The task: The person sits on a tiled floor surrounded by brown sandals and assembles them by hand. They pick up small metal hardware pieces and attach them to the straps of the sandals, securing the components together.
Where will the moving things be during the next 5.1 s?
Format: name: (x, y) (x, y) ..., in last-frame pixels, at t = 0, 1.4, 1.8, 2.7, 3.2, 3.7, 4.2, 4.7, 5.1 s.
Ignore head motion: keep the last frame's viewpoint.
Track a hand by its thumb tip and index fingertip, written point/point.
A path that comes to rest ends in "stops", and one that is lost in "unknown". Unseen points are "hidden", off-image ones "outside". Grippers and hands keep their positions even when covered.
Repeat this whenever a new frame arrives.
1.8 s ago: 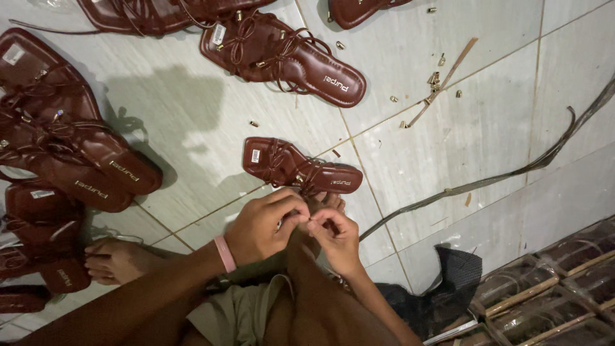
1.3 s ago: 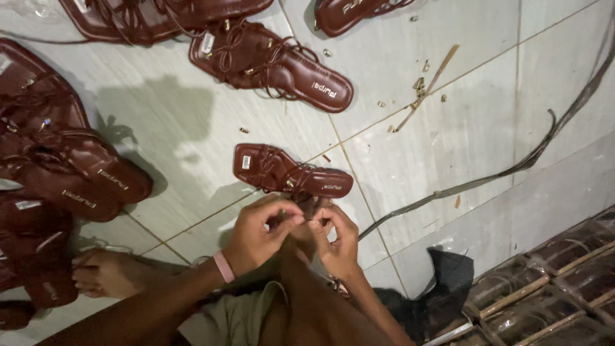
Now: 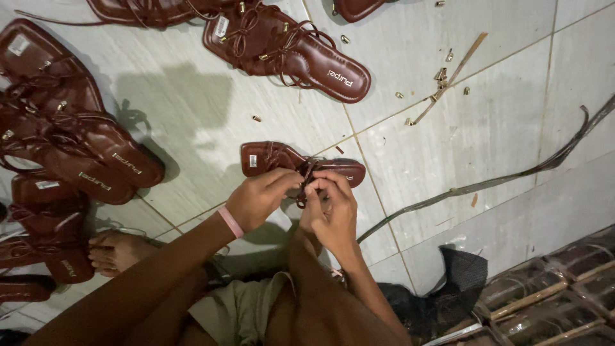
brown lace-up sandal: (301, 166) (300, 168) (298, 170) (297, 176) stops
small gold metal end cap: (303, 185) hidden hidden hidden hidden hidden hidden (305, 201) (307, 202)
left hand: (279, 191)/(298, 176) (288, 194)/(302, 183) (289, 193)/(302, 186) (290, 204)/(305, 195) (286, 202)/(303, 196) (287, 205)/(304, 198) (287, 209)/(304, 204) (299, 199)/(305, 196) (302, 202)/(306, 200)
right hand: (310, 190)/(312, 186) (312, 195)/(311, 193) (309, 198)/(309, 192) (313, 208)/(311, 199) (311, 205)/(307, 203) (310, 206)/(310, 208) (309, 208)/(310, 210) (310, 206)/(309, 203) (311, 207)/(312, 204)

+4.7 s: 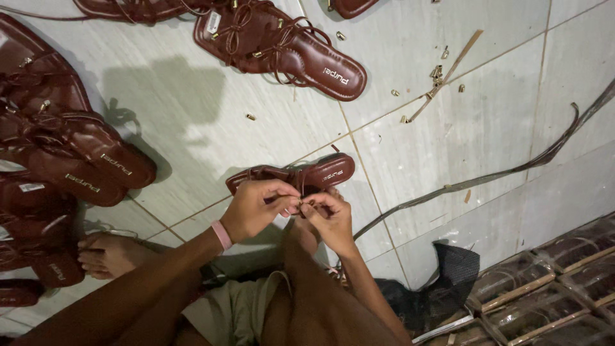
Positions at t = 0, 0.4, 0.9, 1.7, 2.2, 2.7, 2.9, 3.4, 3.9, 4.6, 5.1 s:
left hand: (294, 199)/(300, 196) (297, 202)/(301, 200) (295, 203)/(299, 200) (291, 202)/(295, 197) (290, 206)/(293, 202) (294, 206)/(296, 202) (293, 207)/(296, 205) (297, 207)/(301, 205) (296, 205)/(299, 202) (293, 208)/(290, 194) (288, 206)/(287, 191)
right hand: (305, 206)/(304, 202) (306, 206)/(307, 204) (304, 206)/(306, 207) (300, 211)/(301, 200) (302, 212)/(300, 203) (304, 208)/(304, 204) (304, 208)/(306, 206) (305, 206)/(308, 207) (306, 206)/(306, 203) (314, 204)/(310, 188) (301, 216)/(299, 197)

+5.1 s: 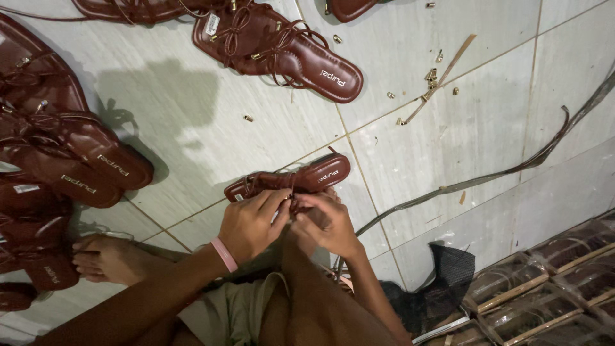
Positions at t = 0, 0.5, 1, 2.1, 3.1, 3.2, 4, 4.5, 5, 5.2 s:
brown lace-up sandal: (287, 182) (286, 179) (286, 179) (320, 145) (326, 129) (320, 135) (300, 164) stops
small gold metal end cap: hidden hidden hidden hidden hidden hidden (404, 122) (339, 122) (314, 137) (297, 141)
left hand: (286, 206)/(285, 192) (282, 200)/(287, 189) (286, 199)/(287, 194) (283, 151)/(286, 137) (300, 126)/(296, 106) (292, 128)/(289, 106) (294, 127)/(294, 109) (340, 132)/(334, 123) (310, 140)/(306, 139) (291, 142)/(289, 138)
right hand: (299, 217)/(297, 197) (297, 215)/(298, 201) (296, 215)/(297, 204) (335, 198)/(339, 180) (394, 127)/(410, 116) (400, 125)/(416, 115) (406, 128)/(408, 125) (346, 124)/(352, 118) (319, 145)/(321, 132) (313, 160)/(315, 144)

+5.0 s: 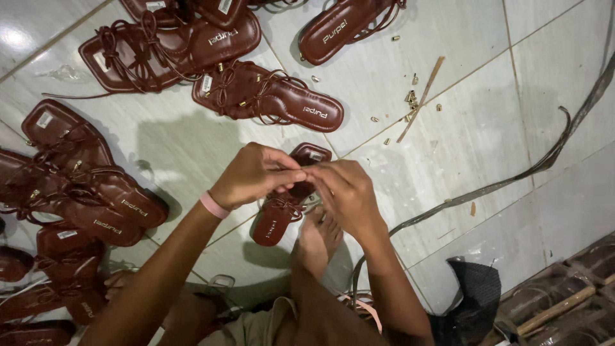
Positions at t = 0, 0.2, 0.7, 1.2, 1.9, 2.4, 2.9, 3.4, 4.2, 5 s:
brown lace-up sandal: (289, 195) (289, 195) (290, 194) (292, 193) (294, 193) (296, 193) (296, 192) (254, 193) (260, 189) (260, 189)
small gold metal end cap: (304, 172) (292, 176) (276, 183) (281, 185) (287, 189) (290, 190) (293, 191) hidden hidden hidden
left hand: (301, 175)/(299, 174) (286, 178)/(286, 174) (270, 189)/(272, 182) (272, 191)/(281, 179) (283, 190)/(282, 182) (283, 186)/(289, 180) (288, 193)/(289, 187) (237, 143)/(238, 139) (104, 258)/(104, 245) (185, 235)/(186, 223)
right hand: (308, 179)/(308, 168) (306, 192)/(307, 177) (286, 208)/(290, 199) (286, 219)/(294, 208) (292, 207)/(296, 197) (296, 200)/(298, 194) (296, 200)/(299, 193) (254, 228)/(256, 222) (293, 227)/(290, 220) (304, 228)/(298, 223)

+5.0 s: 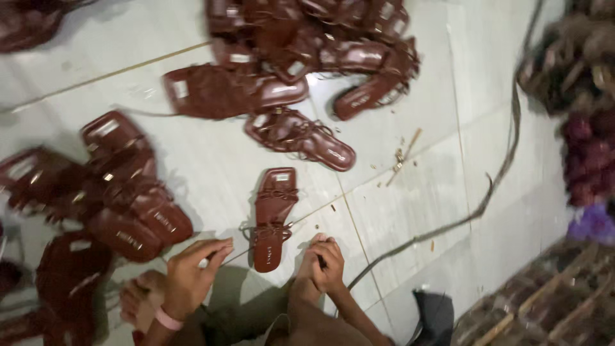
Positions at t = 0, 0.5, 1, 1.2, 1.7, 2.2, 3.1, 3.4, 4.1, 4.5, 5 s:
long grey plastic strip: (463, 221) (463, 221) (463, 221) (463, 221) (488, 234) (496, 241) (491, 239) stops
thin wooden stick: hidden hidden (446, 313) (446, 313) (446, 313) (446, 313) (446, 313) (444, 325) (453, 278) (323, 231) (295, 228)
left hand: (227, 248)/(227, 237) (228, 234)/(225, 229) (299, 216)/(299, 209) (347, 219)/(349, 209) (424, 246)/(431, 238) (415, 246)/(413, 234) (334, 237)/(335, 231) (323, 228)/(323, 220) (369, 225)/(363, 214) (275, 231)/(272, 222) (298, 229)/(300, 219)
right hand: (316, 255)/(312, 249) (317, 257)/(315, 249) (340, 238)/(348, 222) (374, 228)/(378, 219) (445, 257)/(458, 256) (456, 265)/(463, 264) (479, 325)/(481, 325) (468, 317)/(471, 322) (460, 277)/(454, 275) (369, 243)/(363, 234) (336, 237)/(333, 234)

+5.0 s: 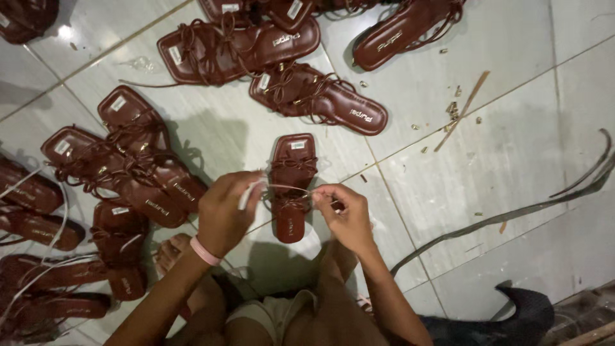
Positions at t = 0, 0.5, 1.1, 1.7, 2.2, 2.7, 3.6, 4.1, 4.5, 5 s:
small gold metal end cap: (264, 180) (305, 201) (304, 206) (318, 201) (328, 197) (321, 198) (307, 211) (308, 228) (309, 230) (300, 216)
thin wooden stick: (288, 187) (306, 201) (304, 206) hidden hidden hidden (233, 194) stops
left hand: (260, 186)/(259, 175) (289, 221)/(301, 202) (285, 219)/(292, 212) (258, 201)/(262, 193) (249, 167)/(244, 149) (290, 194)/(291, 184) (296, 216)/(296, 210) (301, 229)/(298, 233) (296, 232)/(298, 236) (288, 213)/(289, 210)
right hand: (314, 196)/(314, 193) (310, 207)/(311, 201) (302, 219)/(309, 211) (325, 220)/(327, 222) (332, 203)/(334, 190) (324, 204)/(329, 189) (310, 215)/(313, 211) (311, 229)/(314, 229) (309, 232)/(314, 231) (309, 217)/(308, 216)

